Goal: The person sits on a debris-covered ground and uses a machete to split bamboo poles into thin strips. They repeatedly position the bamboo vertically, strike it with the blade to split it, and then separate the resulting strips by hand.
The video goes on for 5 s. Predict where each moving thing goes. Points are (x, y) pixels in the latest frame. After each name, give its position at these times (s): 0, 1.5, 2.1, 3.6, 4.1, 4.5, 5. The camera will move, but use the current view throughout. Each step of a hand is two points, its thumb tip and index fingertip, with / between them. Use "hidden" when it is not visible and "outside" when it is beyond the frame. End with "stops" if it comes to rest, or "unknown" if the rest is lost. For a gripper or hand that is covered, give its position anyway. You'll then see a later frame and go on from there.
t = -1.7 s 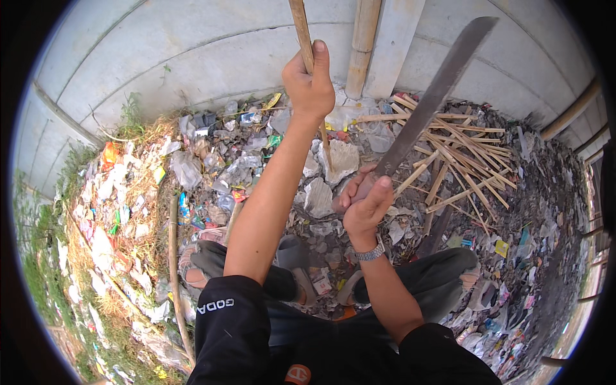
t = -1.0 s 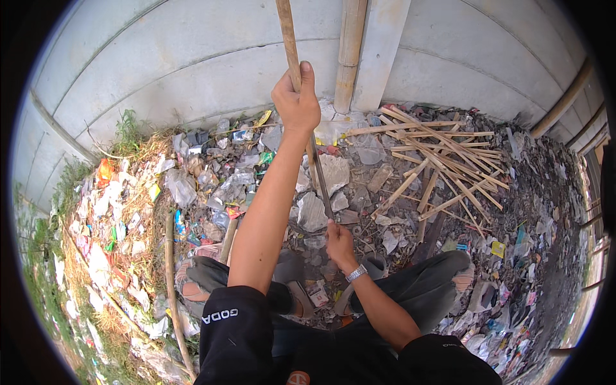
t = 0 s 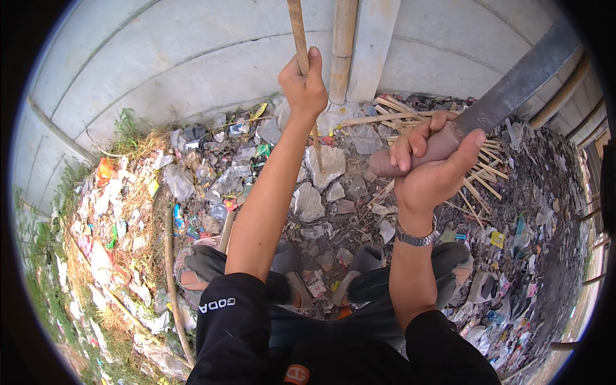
machete: (491, 108) (318, 183) (353, 148) (450, 173) (440, 160) (428, 162) (429, 80)
wide bamboo slat: (306, 77) (288, 77) (243, 93) (372, 181) (353, 145) (270, 64) (314, 74)
left hand: (314, 48)/(313, 75) (297, 54)/(292, 76) (240, 69)/(249, 76) (262, 163)/(249, 146) (339, 146)/(337, 136) (267, 10)/(264, 20) (319, 63)/(308, 66)
right hand: (473, 136)/(425, 130) (320, 205)/(324, 225) (349, 189)/(337, 205) (397, 173)/(400, 174) (383, 179)/(394, 183) (379, 182)/(388, 186) (393, 183)/(394, 158)

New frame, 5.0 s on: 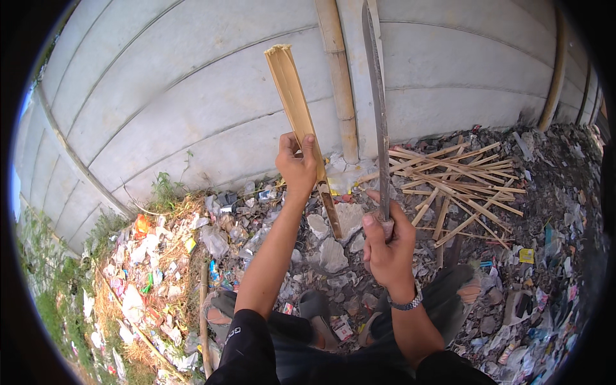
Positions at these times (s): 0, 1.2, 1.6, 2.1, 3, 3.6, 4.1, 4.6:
machete: (381, 130) (341, 103) (351, 96) (335, 134) (289, 164) (317, 183) (315, 149) (300, 162)
wide bamboo slat: (309, 144) (316, 146) (330, 139) (328, 144) (282, 161) (276, 150) (248, 152) (278, 158)
left hand: (310, 135)/(304, 138) (319, 140)/(311, 143) (334, 135)/(324, 135) (302, 165)/(292, 149) (228, 66)/(234, 63) (254, 80)/(255, 70) (177, 15)/(173, 0) (221, 62)/(212, 52)
right hand: (366, 215)/(369, 198) (368, 166)/(374, 130) (377, 144)/(380, 114) (352, 178)/(359, 176) (319, 217)/(319, 226) (340, 220)/(353, 224) (365, 199)/(380, 195) (320, 184)/(341, 192)

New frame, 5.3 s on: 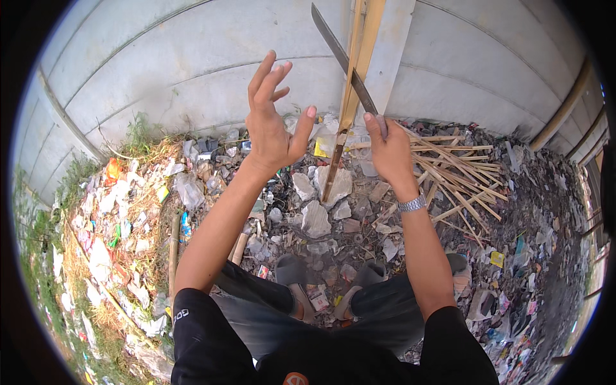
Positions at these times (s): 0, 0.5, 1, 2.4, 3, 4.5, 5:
machete: (354, 79) (450, 70) hidden (417, 21) (391, 77) (348, 183) (253, 210)
wide bamboo slat: (348, 106) (415, 98) (385, 77) (353, 42) (377, 81) (377, 210) (377, 210)
thin split bamboo strip: hidden hidden hidden hidden hidden (305, 233) (333, 229)
left hand: (307, 106)/(278, 68) (237, 188)/(227, 164) (234, 196)/(228, 174) (226, 201)/(216, 177) (227, 197)/(215, 174) (303, 231)/(299, 221) (264, 214)/(269, 212)
right hand: (369, 116)/(379, 133) (454, 101)/(450, 121) (463, 62)/(458, 91) (417, 27)/(422, 60) (401, 105)/(401, 126) (351, 217)/(354, 218) (321, 250)/(334, 242)

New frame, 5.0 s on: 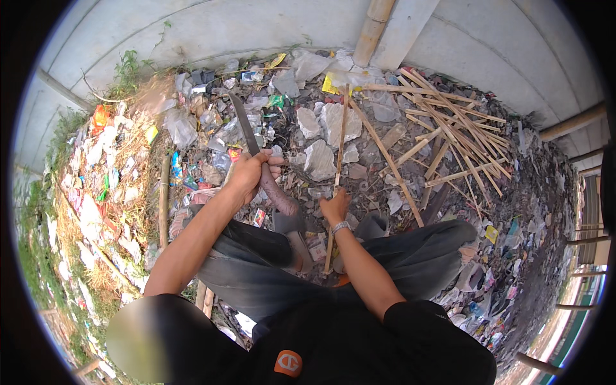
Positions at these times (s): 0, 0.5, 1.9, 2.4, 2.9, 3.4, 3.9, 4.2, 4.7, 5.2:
machete: (254, 149) (267, 138) (290, 143) (291, 138) (285, 145) (260, 124) (249, 120) (245, 123) (225, 120) (209, 116)
wide bamboo slat: (388, 159) (388, 159) (382, 154) (432, 118) (457, 125) hidden hidden hidden hidden hidden
thin split bamboo strip: (339, 173) (338, 162) (379, 152) (432, 116) (457, 121) hidden hidden hidden hidden hidden
long narrow bamboo strip: (416, 148) (416, 148) (416, 148) (416, 148) (416, 148) (416, 148) (416, 148) (424, 131) (486, 91) (498, 52)
left hand: (267, 154)/(272, 151) (277, 149)/(283, 146) (299, 160)/(304, 160) (299, 157)/(305, 156) (294, 158)/(298, 156) (273, 155)/(277, 155) (261, 154)/(263, 156) (256, 152)/(259, 153) (244, 138)/(247, 133) (228, 136)/(234, 132)
right hand: (324, 195)/(339, 188) (343, 176)/(354, 169) (395, 182)/(399, 177) (457, 142)/(464, 135) (420, 165)/(424, 159) (395, 160)/(407, 165) (400, 149)/(416, 164) (407, 136)/(408, 139) (488, 66)/(481, 58) outside

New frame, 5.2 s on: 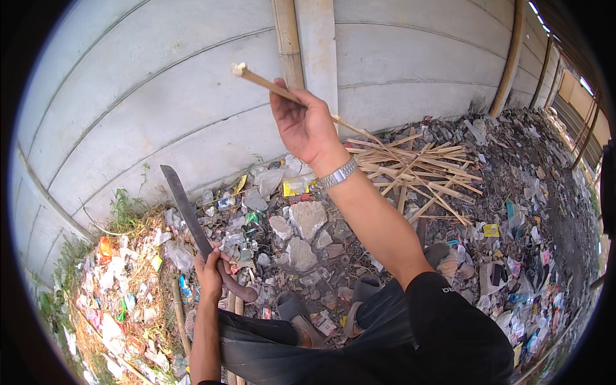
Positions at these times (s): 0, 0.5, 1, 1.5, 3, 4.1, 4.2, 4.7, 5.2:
machete: (199, 236) (173, 231) (178, 178) (213, 173) (337, 176) (310, 231) (338, 215) (326, 224) (355, 171)
long narrow bamboo strip: (332, 116) (260, 187) (225, 184) (252, 191) (236, 185) (267, 160) (251, 158) (266, 146) (259, 146)
left hand: (216, 248)/(219, 244) (185, 236)/(194, 235) (192, 181)/(206, 187) (259, 183)/(267, 184) (194, 135)/(190, 127) (239, 119)/(246, 120) (226, 131)/(237, 131) (250, 117)/(257, 121) (234, 108)/(248, 111)
right hand: (296, 88)/(288, 86) (268, 289)/(259, 277) (312, 291)/(300, 286) (294, 225)/(293, 190) (338, 208)/(335, 214) (330, 239)/(330, 254) (344, 228)/(341, 247) (336, 242)/(340, 255) (349, 221)/(343, 232)

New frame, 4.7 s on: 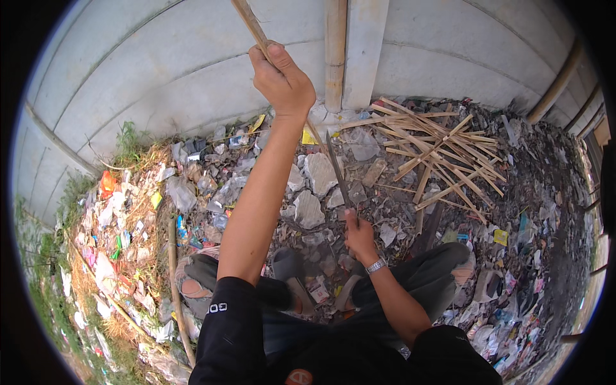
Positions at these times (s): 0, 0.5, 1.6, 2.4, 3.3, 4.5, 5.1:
machete: (342, 188) (393, 139) (346, 171) (390, 112) (566, 166) (492, 120) (383, 181)
long narrow bamboo strip: (289, 87) (282, 86) (236, 76) (291, 66) (265, 66) (273, 57) (240, 90)
left hand: (274, 48)/(281, 55) (252, 33)/(271, 41) (192, 11)/(207, 3) outside outside outside (142, 21)/(162, 14)
right hand: (349, 210)/(349, 225) (375, 199)/(363, 208) (345, 198)/(343, 215) (420, 199)/(385, 214) (510, 233)/(451, 213) (417, 215)/(388, 213) (381, 218)/(377, 231)

